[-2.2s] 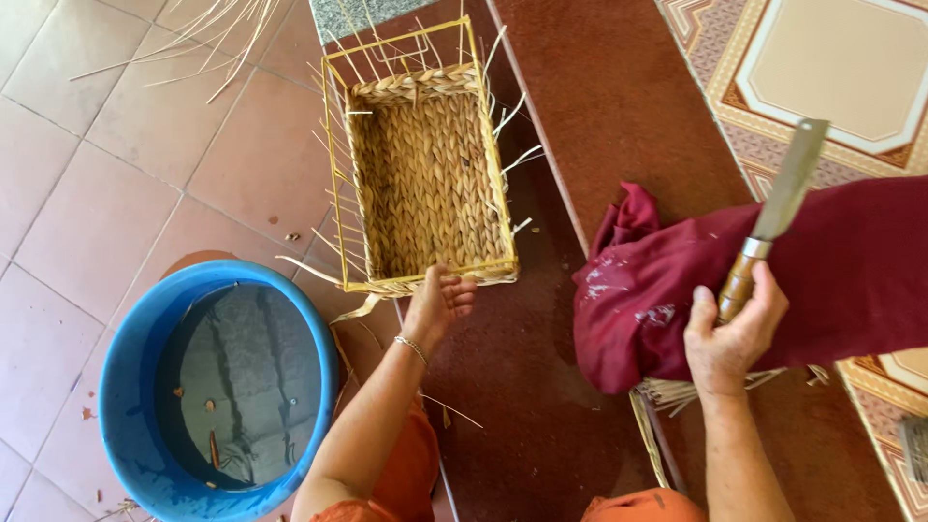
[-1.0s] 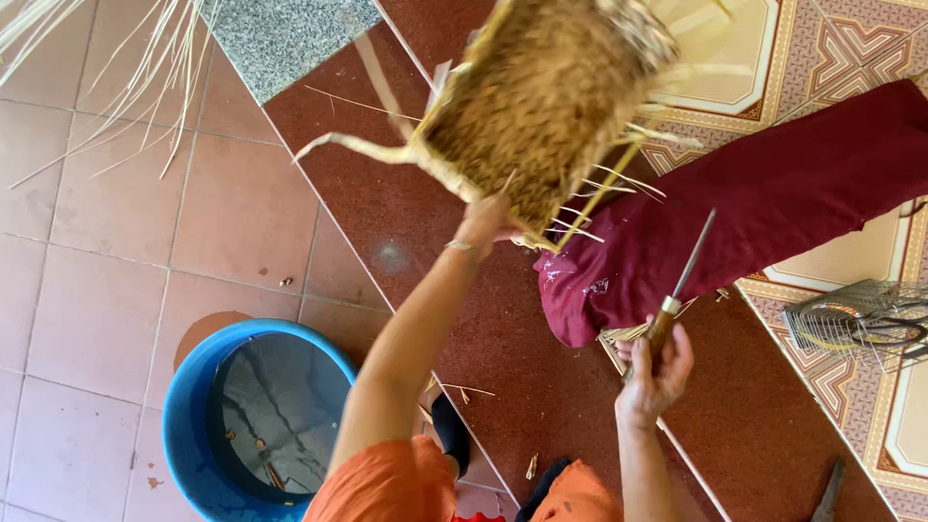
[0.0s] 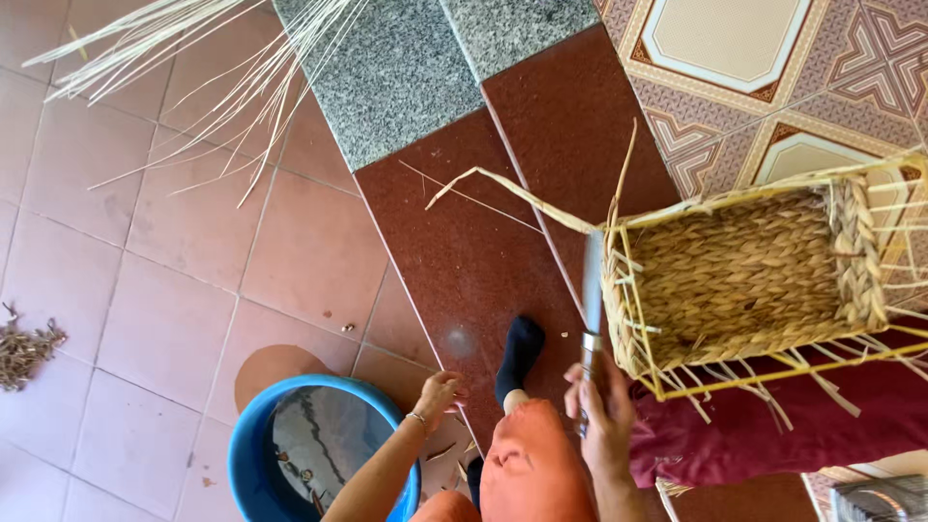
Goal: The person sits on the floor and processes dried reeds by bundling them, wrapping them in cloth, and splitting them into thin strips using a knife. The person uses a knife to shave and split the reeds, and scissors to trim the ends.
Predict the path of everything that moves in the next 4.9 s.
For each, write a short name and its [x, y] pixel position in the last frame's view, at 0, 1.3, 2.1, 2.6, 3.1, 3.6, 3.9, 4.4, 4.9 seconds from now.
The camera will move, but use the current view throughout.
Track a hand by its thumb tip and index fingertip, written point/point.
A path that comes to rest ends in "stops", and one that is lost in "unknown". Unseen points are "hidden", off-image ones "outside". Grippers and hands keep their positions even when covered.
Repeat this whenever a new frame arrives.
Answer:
wooden-handled knife: [592, 331] [556, 24] [610, 109] [599, 110] [613, 99] [567, 91] [573, 92] [580, 55] [589, 85]
reed bundle wrapped in blue cloth: hidden [562, 4] [615, 99] [616, 92] [612, 66] stops
large bundle of long reeds: [145, 36] [439, 41] [533, 34] stops
small tied bunch of short reeds: hidden hidden outside outside outside outside outside outside [541, 15]
left hand: [465, 376]/[471, 374] [473, 63]/[463, 23] [515, 66]/[532, 36] [526, 122]/[536, 108] [509, 80]/[523, 71] [510, 98]/[512, 99] [494, 44]/[494, 41] [505, 49]/[493, 38] [525, 75]/[523, 67]
right hand: [588, 387]/[593, 354] [534, 43]/[537, 48] [577, 110]/[583, 120] [570, 110]/[577, 121] [576, 103]/[583, 111] [541, 105]/[544, 107] [546, 101]/[551, 102] [547, 65]/[550, 67] [555, 88]/[556, 94]

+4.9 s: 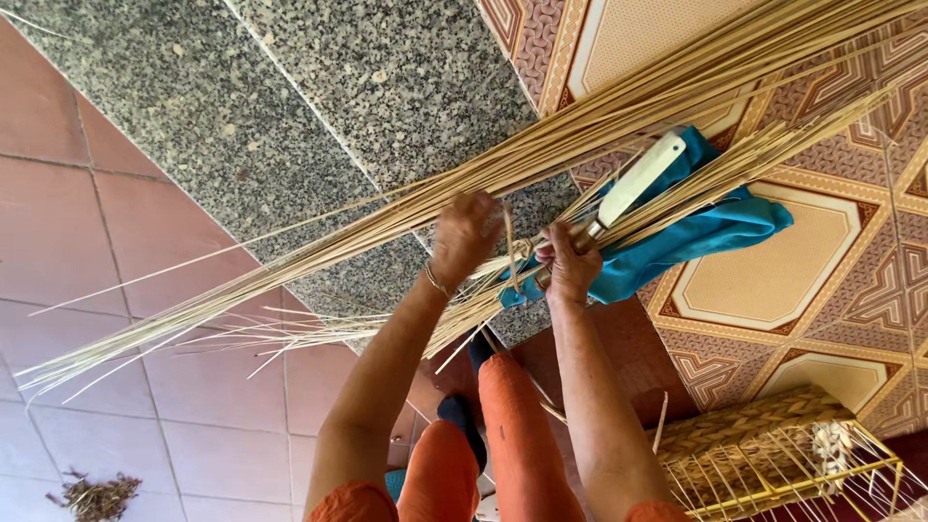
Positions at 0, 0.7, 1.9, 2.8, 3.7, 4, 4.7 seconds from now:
wooden-handled knife: [609, 213] [583, 235] [721, 521] outside outside outside outside
large bundle of long reeds: [508, 165] [472, 193] [500, 345] hidden hidden hidden hidden
small tied bunch of short reeds: [500, 261] [537, 278] [537, 278] hidden hidden hidden hidden
slim bunch of long reeds: hidden [435, 205] [591, 496] outside outside outside outside
left hand: [502, 210]/[497, 201] [445, 200]/[433, 199] outside outside outside outside outside
right hand: [552, 225]/[557, 223] [545, 258]/[555, 264] outside outside outside outside outside

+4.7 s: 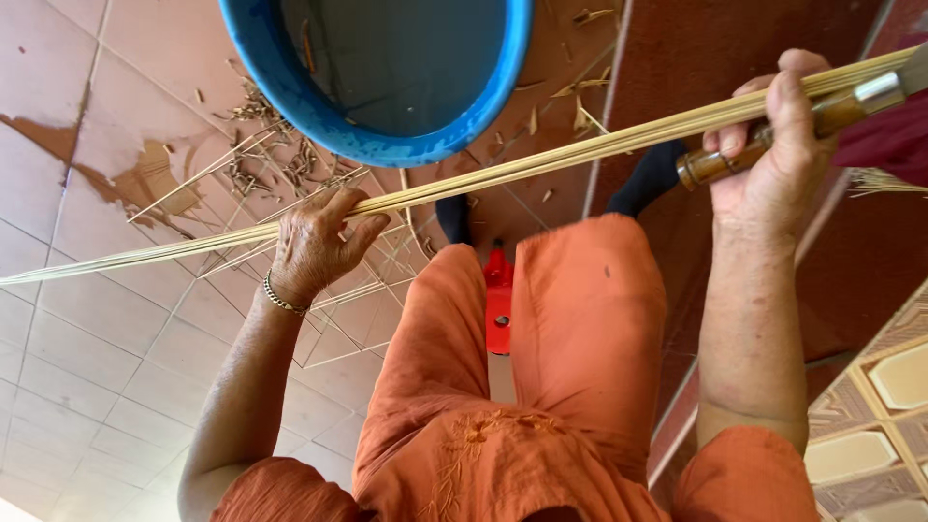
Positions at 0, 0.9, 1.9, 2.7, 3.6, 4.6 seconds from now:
wooden-handled knife: [863, 99] [751, 167] [690, 140] [769, 207] [756, 303] outside
slim bunch of long reeds: [478, 180] [479, 200] [443, 214] [369, 205] [403, 223] [377, 246]
left hand: [383, 223]/[361, 211] [385, 221]/[374, 218] [402, 226]/[383, 174] [351, 297]/[325, 275] [334, 358]/[313, 344] [509, 210]/[506, 198]
right hand: [777, 91]/[775, 89] [672, 161]/[671, 160] [642, 161]/[638, 163] [748, 173]/[737, 179] [707, 228]/[696, 226] [846, 371]/[867, 354]

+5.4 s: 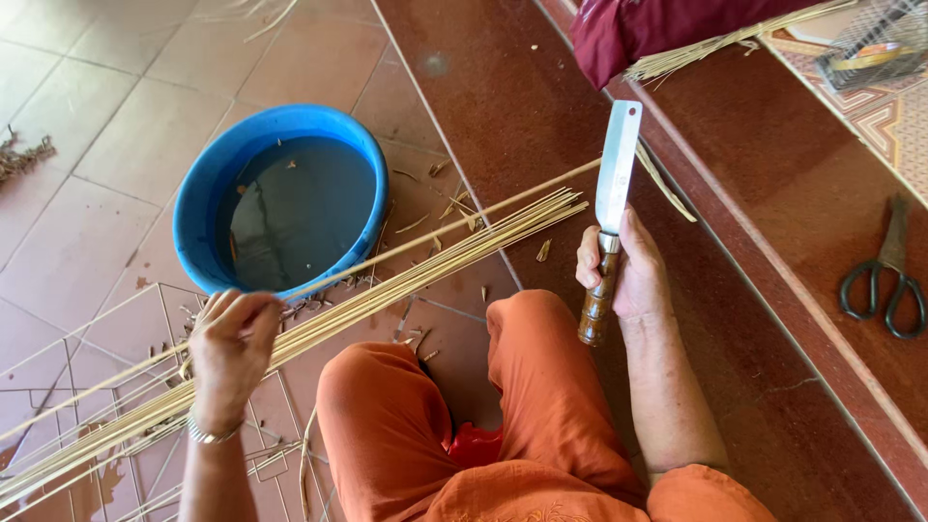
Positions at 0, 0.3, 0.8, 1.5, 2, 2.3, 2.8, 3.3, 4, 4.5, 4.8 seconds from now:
wooden-handled knife: [610, 218] [592, 285] [446, 301] [569, 214] [578, 289] [589, 311] stops
black scissors: [887, 273] [887, 273] [887, 273] [887, 273] [887, 273] [887, 273] [859, 277] [570, 240] [450, 273] [450, 269] [459, 272]
single long reed strip: [297, 294] [257, 342] [181, 382] [320, 300] [375, 271] [386, 268] [288, 302] [229, 322] [218, 326] stops
left hand: [272, 306]/[275, 302] [261, 338]/[268, 326] [402, 283]/[396, 279] [422, 269]/[423, 264] [424, 249]/[422, 243] [423, 250]/[424, 248] [436, 243]/[438, 238] [426, 231]/[424, 230] [424, 233]/[423, 227] [427, 239]/[425, 235] [428, 239]/[426, 235]
right hand: [636, 209]/[595, 196] [609, 266]/[560, 266] [496, 281]/[446, 263] [570, 243]/[546, 217] [567, 311]/[574, 281] [653, 304]/[654, 321] [839, 310]/[887, 302] [592, 279]/[572, 234] [471, 308]/[459, 259] [456, 296]/[450, 260] [454, 297]/[459, 279]

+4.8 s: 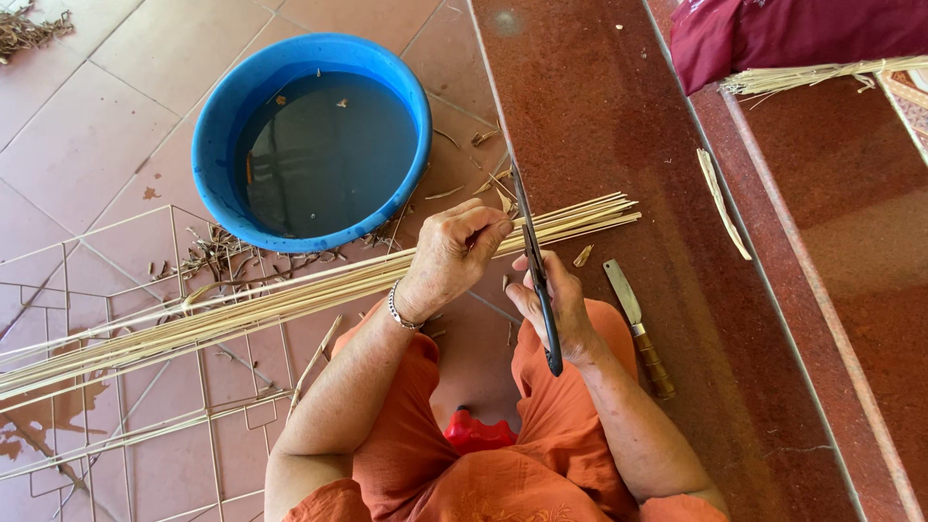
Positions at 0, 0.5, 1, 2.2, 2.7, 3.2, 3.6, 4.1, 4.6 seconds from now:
wooden-handled knife: [638, 328] [638, 328] [638, 328] [545, 280] [543, 284] [543, 288] [541, 289] [540, 289] [538, 279]
black scissors: [536, 268] [661, 235] [702, 308] [720, 310] stops
single long reed strip: [276, 286] [290, 285] [328, 273] [255, 291] [269, 284] [270, 283] [268, 283] [269, 279] [272, 271]
left hand: [506, 225]/[503, 221] [498, 227]/[501, 218] [498, 228]/[494, 226] [496, 251]/[490, 247] [503, 259]/[499, 256] [509, 263]/[500, 259] [509, 265]/[501, 262] [512, 269]/[505, 265] [499, 269]/[493, 252]
right hand: [513, 290]/[520, 271] [629, 255]/[654, 234] [692, 331]/[715, 305] [572, 265]/[512, 244] [567, 277]/[509, 250] [569, 282]/[511, 255] [569, 288]/[513, 259] [563, 293]/[514, 261] [568, 270]/[520, 260]

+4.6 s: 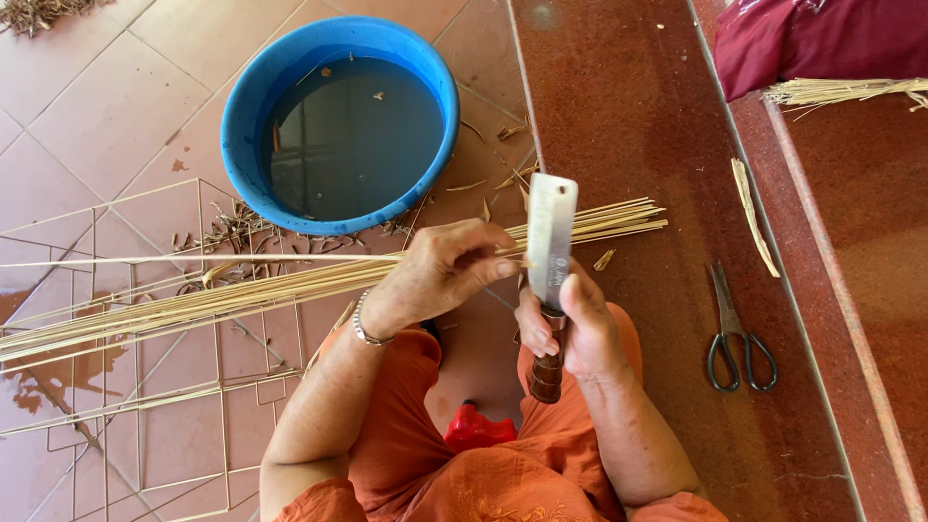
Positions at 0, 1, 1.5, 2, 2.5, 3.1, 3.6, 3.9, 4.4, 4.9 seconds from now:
wooden-handled knife: [548, 286] [554, 290] [551, 281] [542, 281] [534, 245] [611, 220] [546, 237] [540, 245] [601, 215] [691, 187]
single long reed strip: [276, 258] [285, 280] [289, 283] [290, 279] [278, 263] [391, 209] [390, 234] [397, 236] [435, 200] [432, 190]
left hand: [508, 270]/[503, 251] [521, 268]/[506, 267] [522, 262]/[507, 258] [533, 279]/[551, 257] [481, 226]/[487, 224] [276, 160]/[287, 161] [529, 152]/[537, 144] [572, 225]/[582, 171] [300, 100]/[334, 108] [103, 101]/[148, 92]
right hand: [580, 277]/[530, 262] [583, 280]/[517, 272] [581, 264]/[525, 270] [575, 260]/[523, 275] [557, 215]/[512, 227] [644, 186]/[593, 183] [574, 209]/[524, 200] [543, 220]/[529, 235] [634, 179]/[579, 181] [740, 157]/[683, 141]

